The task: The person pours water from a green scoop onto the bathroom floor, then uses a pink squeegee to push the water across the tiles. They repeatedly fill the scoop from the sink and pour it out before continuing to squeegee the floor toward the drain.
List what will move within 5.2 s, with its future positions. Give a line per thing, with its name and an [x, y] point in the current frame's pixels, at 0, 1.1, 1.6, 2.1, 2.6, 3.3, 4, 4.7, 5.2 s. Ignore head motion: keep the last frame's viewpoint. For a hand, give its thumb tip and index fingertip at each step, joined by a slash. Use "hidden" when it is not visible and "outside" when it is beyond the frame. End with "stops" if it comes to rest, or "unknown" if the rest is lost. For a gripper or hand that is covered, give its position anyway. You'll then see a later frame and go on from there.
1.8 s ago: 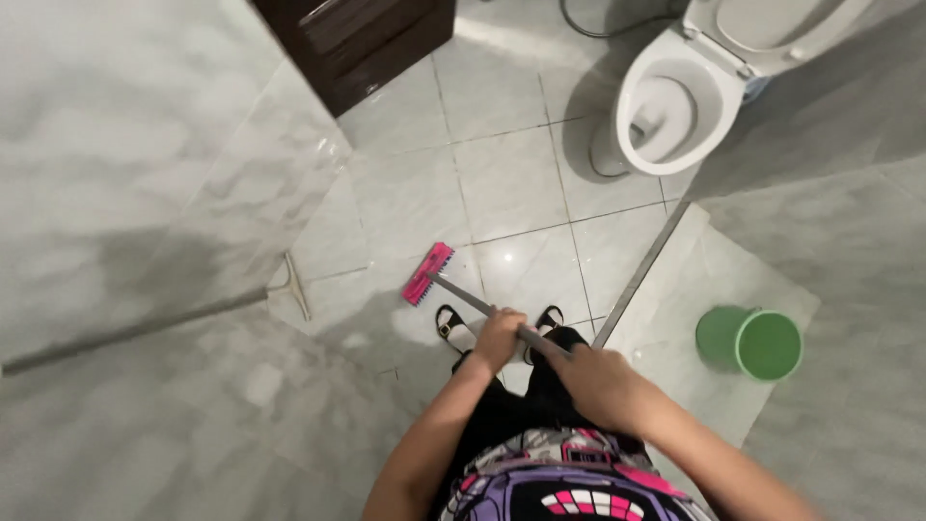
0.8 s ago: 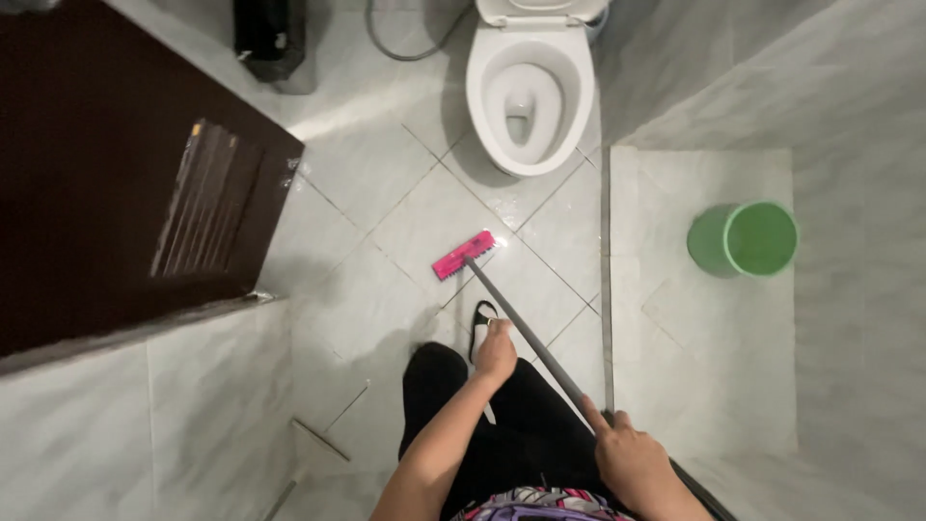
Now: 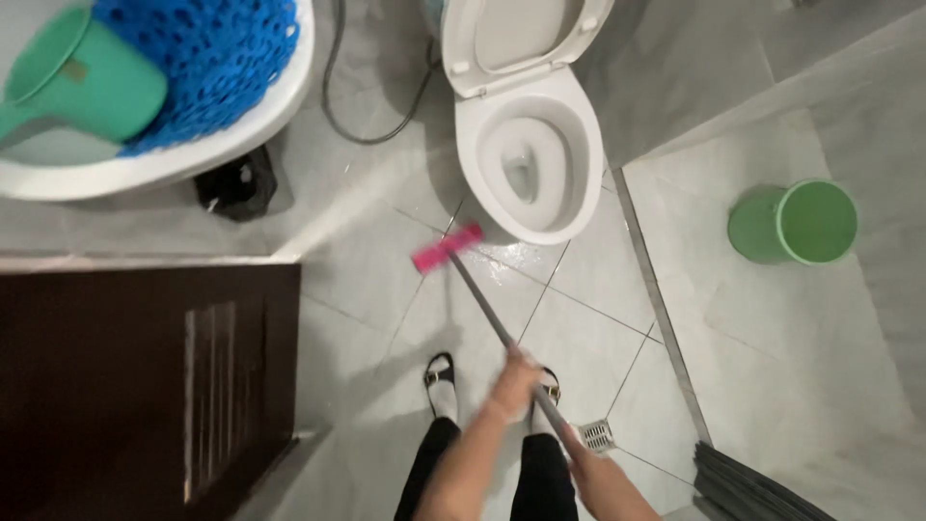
pink floor brush with gray handle: [485, 307] [455, 270] [446, 293] [448, 295] [448, 294] [407, 188] [396, 216] [396, 216] [409, 251]
left hand: [537, 375]/[539, 369] [487, 335]/[500, 322] [474, 338]/[477, 328] [472, 339]/[478, 331] [474, 340]/[478, 332] [420, 237]/[427, 211] [424, 278]/[430, 257] [427, 282]/[430, 258] [436, 322]/[440, 303]
right hand: [577, 469]/[564, 425] [485, 351]/[494, 320] [488, 370]/[483, 348] [486, 370]/[483, 349] [486, 371]/[484, 350] [421, 247]/[427, 237] [405, 267]/[414, 263] [402, 274]/[411, 261] [439, 329]/[442, 325]

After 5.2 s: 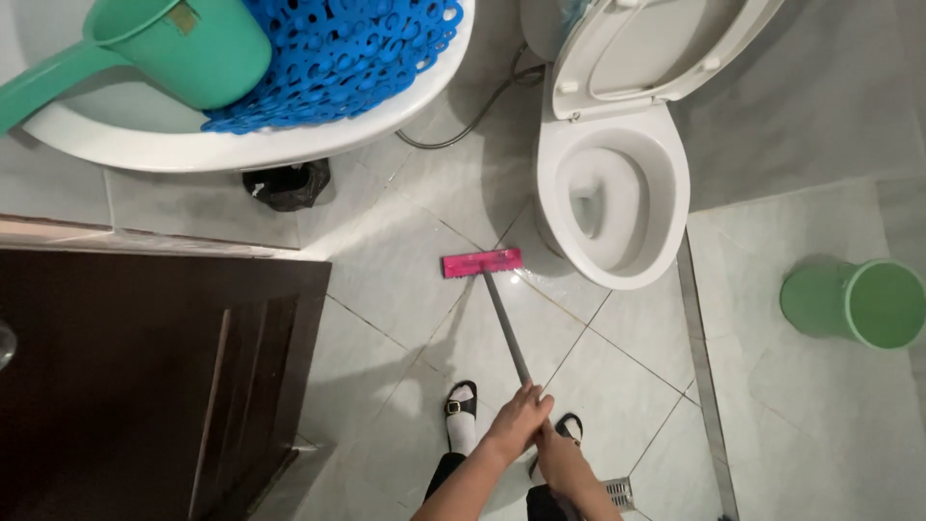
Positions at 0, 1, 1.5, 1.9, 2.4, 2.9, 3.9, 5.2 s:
pink floor brush with gray handle: [508, 333] [509, 273] [541, 405] [568, 381] [637, 393] [682, 470] [700, 423] [495, 328]
left hand: [533, 423]/[543, 404] [536, 318]/[534, 311] [591, 490]/[589, 479] [607, 466]/[606, 458] [656, 482]/[658, 474] outside [715, 509]/[716, 507] [525, 401]/[527, 404]
right hand: [540, 435]/[538, 426] [531, 361]/[535, 358] outside/[584, 505] [608, 504]/[606, 496] [671, 509]/[668, 493] outside outside unknown

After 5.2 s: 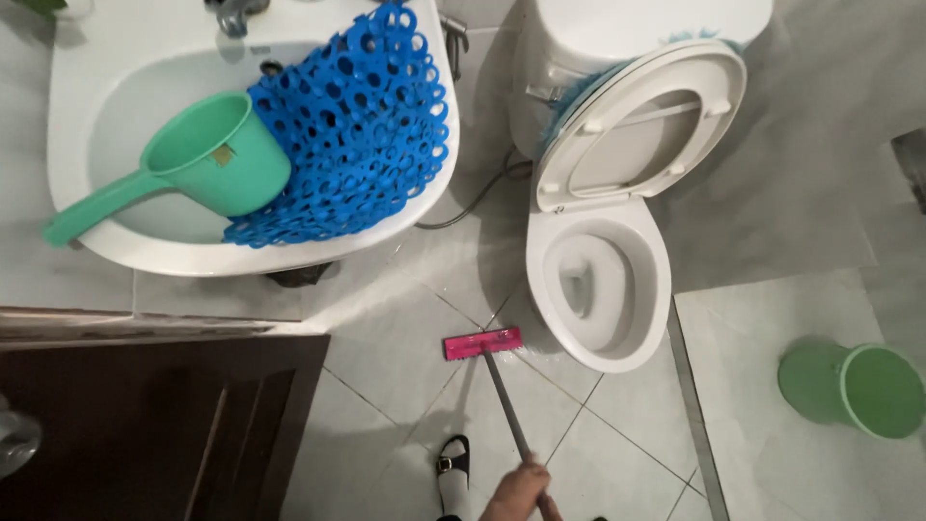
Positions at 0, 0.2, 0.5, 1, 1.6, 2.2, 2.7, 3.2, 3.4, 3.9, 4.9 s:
pink floor brush with gray handle: [506, 405] [506, 384] [508, 342] [539, 323] [588, 329] [625, 90] outside outside outside outside hidden
left hand: [541, 483]/[544, 486] [522, 452]/[530, 442] [532, 392]/[532, 382] [558, 419]/[575, 362] [632, 368]/[654, 337] [662, 78]/[636, 53] outside outside outside outside outside

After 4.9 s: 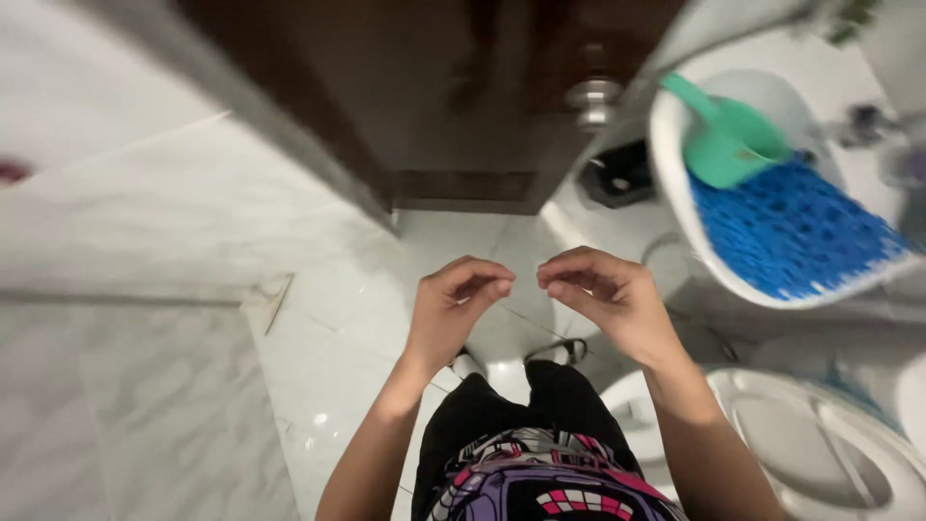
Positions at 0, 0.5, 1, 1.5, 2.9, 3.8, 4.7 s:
white squeegee with metal handle: [137, 300] [137, 300] [137, 300] [137, 300] [299, 380] [302, 395] [310, 365]
left hand: [510, 286]/[510, 278] [125, 463]/[133, 444] outside [39, 470]/[46, 461] [235, 356]/[230, 354] [261, 392]/[260, 385] [319, 377]/[318, 375]
right hand: [551, 291]/[546, 273] [162, 456]/[152, 436] outside [27, 425]/[21, 417] [206, 356]/[230, 345] [237, 397]/[255, 384] [270, 403]/[288, 385]

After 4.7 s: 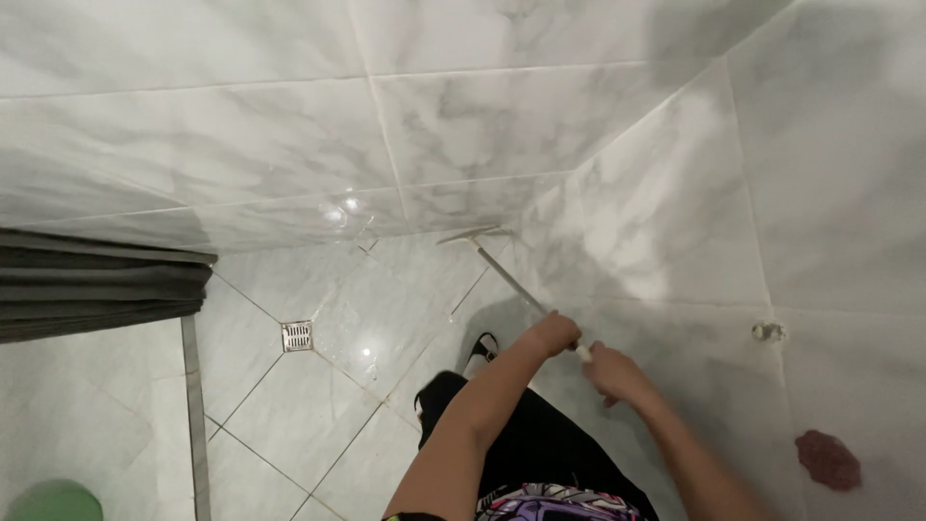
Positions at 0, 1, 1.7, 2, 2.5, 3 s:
white squeegee with metal handle: [518, 287] [515, 261] [488, 275] [515, 316] [534, 334] [477, 312]
left hand: [572, 344]/[569, 339] [570, 325]/[568, 320] [557, 298]/[555, 297] [570, 335]/[576, 328] [583, 327]/[589, 315] [553, 307]/[561, 298]
right hand: [585, 363]/[593, 354] [563, 372]/[566, 329] [530, 313]/[544, 325] [575, 336]/[564, 328] [590, 336]/[571, 328] [514, 330]/[522, 327]

